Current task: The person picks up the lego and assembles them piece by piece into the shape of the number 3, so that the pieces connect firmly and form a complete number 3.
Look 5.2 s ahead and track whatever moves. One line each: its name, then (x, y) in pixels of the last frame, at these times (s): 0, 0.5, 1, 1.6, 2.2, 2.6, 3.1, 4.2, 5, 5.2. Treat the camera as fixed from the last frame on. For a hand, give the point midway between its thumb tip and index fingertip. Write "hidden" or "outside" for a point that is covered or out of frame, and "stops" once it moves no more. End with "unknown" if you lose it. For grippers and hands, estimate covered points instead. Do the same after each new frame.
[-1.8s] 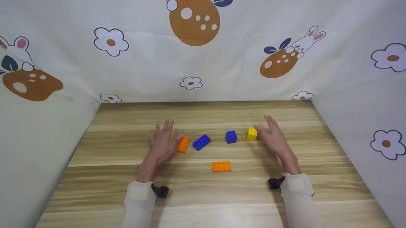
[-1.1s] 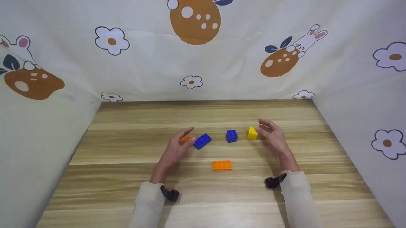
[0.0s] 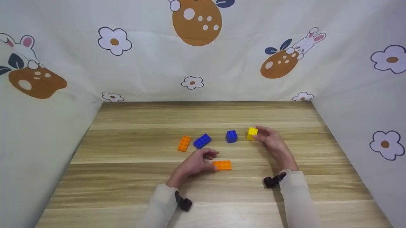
yellow square brick: (252, 134) (251, 133) (249, 129) (246, 126) (234, 141) (231, 149) (228, 157) (227, 160) stops
right hand: (252, 133) (250, 134) (248, 129) (246, 127) (234, 142) (230, 150) (227, 157) (228, 162) stops

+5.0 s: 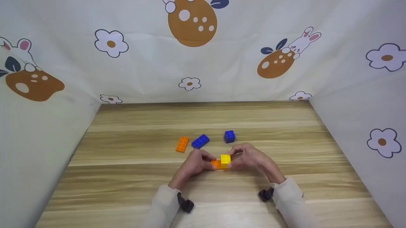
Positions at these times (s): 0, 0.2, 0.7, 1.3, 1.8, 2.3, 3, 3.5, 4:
long blue brick: (200, 141) (200, 141) (200, 141) (200, 141) (200, 141) (200, 142) (201, 142) (201, 142) (209, 141)
left hand: (214, 165) (214, 165) (214, 165) (200, 146) (193, 143) (193, 145) (195, 147) (194, 145) (202, 144)

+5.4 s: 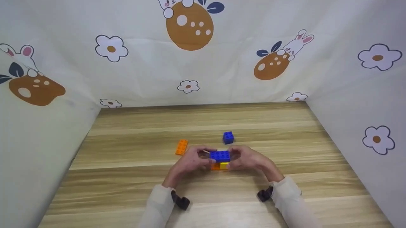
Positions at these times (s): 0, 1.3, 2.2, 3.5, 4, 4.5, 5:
right hand: (225, 164) (225, 166) (226, 167) (225, 154) (230, 126) (230, 131) (227, 136)

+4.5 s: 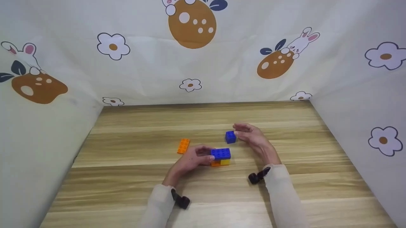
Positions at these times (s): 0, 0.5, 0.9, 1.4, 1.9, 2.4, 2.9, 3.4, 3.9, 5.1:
blue square brick: (230, 137) (230, 137) (230, 137) (229, 133) (230, 126) (230, 137) (228, 143) (227, 146) stops
right hand: (232, 131) (229, 135) (228, 137) (228, 133) (228, 126) (228, 136) (227, 143) (226, 147) (226, 150) (225, 151)

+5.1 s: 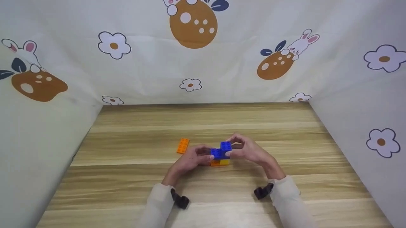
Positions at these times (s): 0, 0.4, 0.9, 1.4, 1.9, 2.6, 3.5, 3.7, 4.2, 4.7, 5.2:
flat orange brick: (183, 146) (183, 146) (183, 146) (183, 146) (183, 145) (184, 144) (195, 138) (198, 138) (204, 136) (214, 138) (220, 141)
left hand: (212, 154) (206, 151) (185, 141) (180, 146) (180, 149) (178, 149) (188, 143) (190, 141) (194, 140) (206, 141) (212, 143)

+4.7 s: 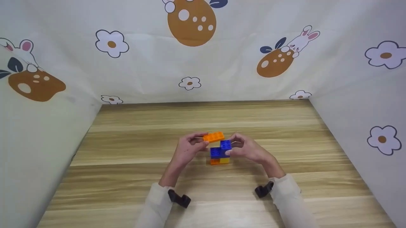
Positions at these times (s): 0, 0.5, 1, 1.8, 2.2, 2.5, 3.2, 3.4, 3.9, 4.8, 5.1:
yellow square brick: (225, 161) (225, 161) (225, 161) (225, 161) (225, 161) (225, 161) (223, 161) (223, 160) (225, 152) (227, 144) (226, 145)
flat orange brick: (217, 162) (217, 162) (217, 162) (217, 162) (217, 162) (217, 162) (216, 162) (216, 162) (219, 157) (223, 151) (222, 152)
long blue brick: (218, 153) (218, 153) (218, 153) (218, 153) (218, 153) (218, 153) (218, 155) (218, 155) (218, 144) (222, 136) (221, 137)
blue square brick: (226, 146) (226, 149) (226, 150) (225, 150) (226, 150) (225, 150) (225, 151) (225, 150) (224, 137) (227, 128) (225, 129)
flat orange brick: (214, 137) (220, 140) (221, 142) (221, 142) (221, 143) (221, 143) (220, 143) (219, 142) (218, 128) (223, 120) (221, 122)
left hand: (206, 140) (212, 141) (215, 143) (218, 144) (219, 145) (218, 145) (217, 144) (216, 142) (209, 133) (214, 144) (213, 145)
right hand: (224, 150) (225, 150) (225, 150) (224, 151) (225, 151) (225, 151) (223, 154) (223, 154) (223, 145) (227, 136) (226, 140)

